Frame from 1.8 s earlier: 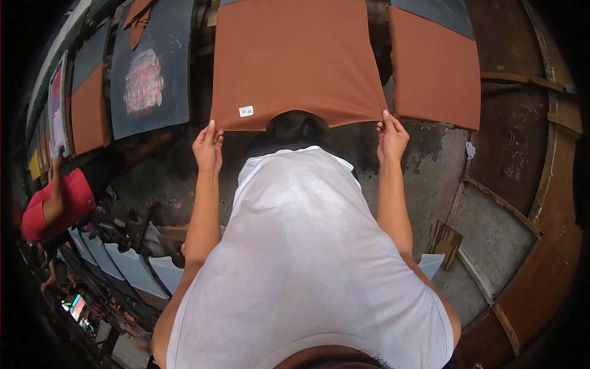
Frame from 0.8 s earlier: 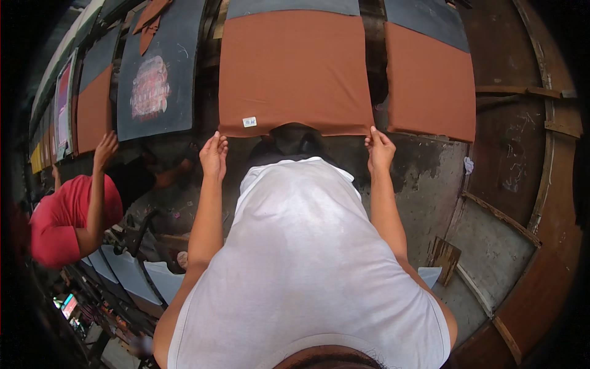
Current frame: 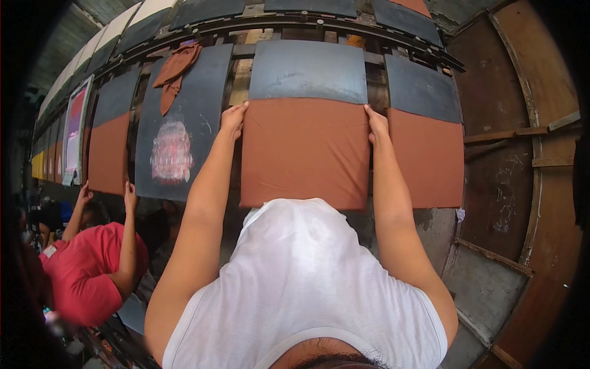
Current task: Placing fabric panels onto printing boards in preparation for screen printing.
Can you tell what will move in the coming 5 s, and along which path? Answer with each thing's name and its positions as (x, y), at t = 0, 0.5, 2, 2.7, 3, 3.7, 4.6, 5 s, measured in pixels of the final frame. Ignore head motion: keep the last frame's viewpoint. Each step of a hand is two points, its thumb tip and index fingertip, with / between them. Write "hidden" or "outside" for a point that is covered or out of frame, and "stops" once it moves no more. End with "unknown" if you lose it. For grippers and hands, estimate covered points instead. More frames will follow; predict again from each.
left hand: (246, 102)/(250, 108) (235, 96)/(235, 101) (240, 126)/(245, 135) (236, 154)/(245, 162) (229, 163)/(244, 172) (231, 179)/(246, 184) (281, 213)/(280, 211) (274, 213)/(277, 212)
right hand: (364, 105)/(361, 108) (377, 103)/(378, 105) (368, 125)/(366, 139) (371, 150)/(360, 157) (371, 159)/(358, 165) (368, 175)/(356, 178) (337, 210)/(335, 211) (339, 214)/(336, 211)

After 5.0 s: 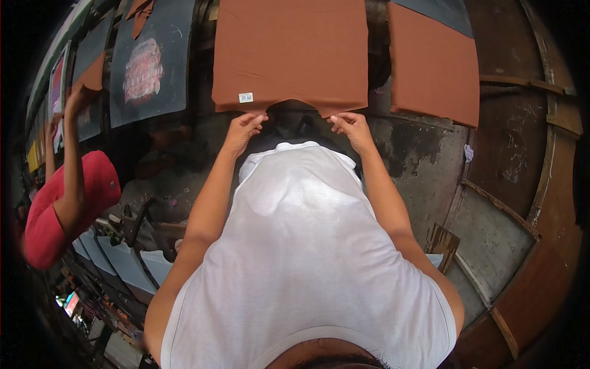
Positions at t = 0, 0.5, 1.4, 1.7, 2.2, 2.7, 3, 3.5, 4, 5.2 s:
left hand: (257, 117)/(262, 117) (215, 106)/(222, 105) (211, 102)/(209, 102) (212, 96)/(219, 95) (213, 98)/(218, 95) (212, 98)/(216, 99) (213, 96)/(217, 96) (206, 103)/(206, 108) (215, 95)/(221, 93) (229, 6)/(227, 9)
right hand: (336, 116)/(332, 115) (369, 103)/(363, 106) (376, 101)/(375, 102) (371, 95)/(365, 96) (371, 91)/(361, 92) (371, 95)/(364, 98) (371, 98)/(367, 99) (375, 105)/(372, 108) (373, 95)/(367, 97) (367, 4)/(366, 7)

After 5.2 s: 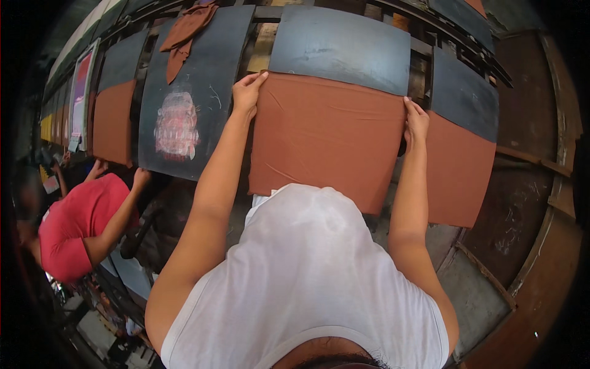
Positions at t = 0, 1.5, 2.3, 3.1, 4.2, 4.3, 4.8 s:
left hand: (268, 75)/(265, 75) (260, 68)/(267, 70) (246, 87)/(265, 92) (252, 95)/(264, 105) (246, 126)/(256, 138) (248, 128)/(258, 139) (247, 132)/(245, 142)
right hand: (405, 98)/(403, 99) (406, 96)/(401, 98) (411, 110)/(395, 116) (403, 120)/(396, 136) (393, 157)/(380, 162) stops

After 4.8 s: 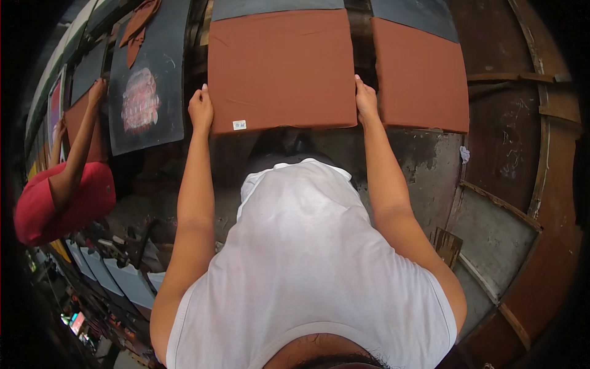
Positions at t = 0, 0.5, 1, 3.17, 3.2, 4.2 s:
left hand: (207, 83)/(208, 96) (207, 84)/(216, 96) (204, 102)/(224, 107) (211, 106)/(221, 103) (210, 107)/(220, 103) (161, 89)/(164, 94)
right hand: (358, 77)/(347, 83) (360, 80)/(348, 85) (360, 88)/(348, 95) (364, 110)/(356, 112) (363, 111)/(355, 114) (292, 151)/(295, 153)

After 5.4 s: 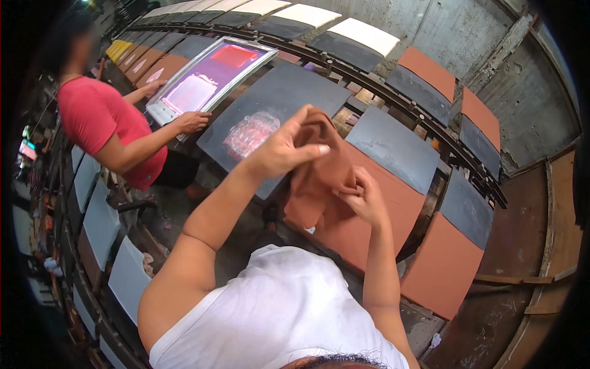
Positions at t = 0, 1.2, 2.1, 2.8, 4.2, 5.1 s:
plain brown fabric piece: (323, 168) (369, 165) (356, 236) (327, 238) (322, 66) (282, 134)
left hand: (323, 143)/(326, 119) (320, 122)/(326, 143) (331, 216)/(341, 223) (290, 199)/(310, 198) (256, 13)/(263, 11) (263, 153)/(271, 152)
right hand: (340, 189)/(346, 169) (428, 198)/(421, 203) (397, 243)/(386, 233) (345, 291)/(343, 293) (371, 82)/(366, 77) (285, 162)/(289, 171)

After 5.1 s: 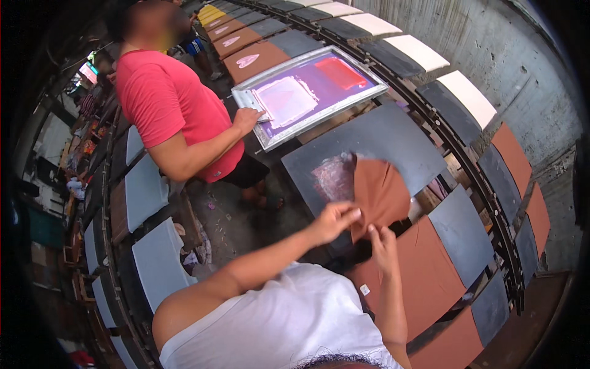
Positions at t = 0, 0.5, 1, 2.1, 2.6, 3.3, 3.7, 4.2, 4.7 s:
brown fabric panel with white label: (417, 277) (417, 277) (417, 277) (417, 277) (417, 277) (417, 277) (409, 286) stops
plain brown fabric piece: (378, 194) (338, 265) (310, 323) (395, 363) (367, 359) (356, 340) stops
left hand: (359, 215)/(365, 214) (339, 285)/(343, 288) (307, 319)/(314, 321) (394, 365)/(392, 363) (364, 355)/(369, 356) (348, 295)/(350, 285) (352, 299)/(349, 299) (348, 298)/(344, 299) (347, 285)/(347, 287)
right hand: (373, 227)/(371, 235) (334, 271)/(328, 277) (316, 319)/(313, 316) outside (377, 361)/(375, 362) (374, 332)/(370, 325) (374, 336)/(368, 333) (372, 338)/(365, 336) (378, 340)/(371, 334)

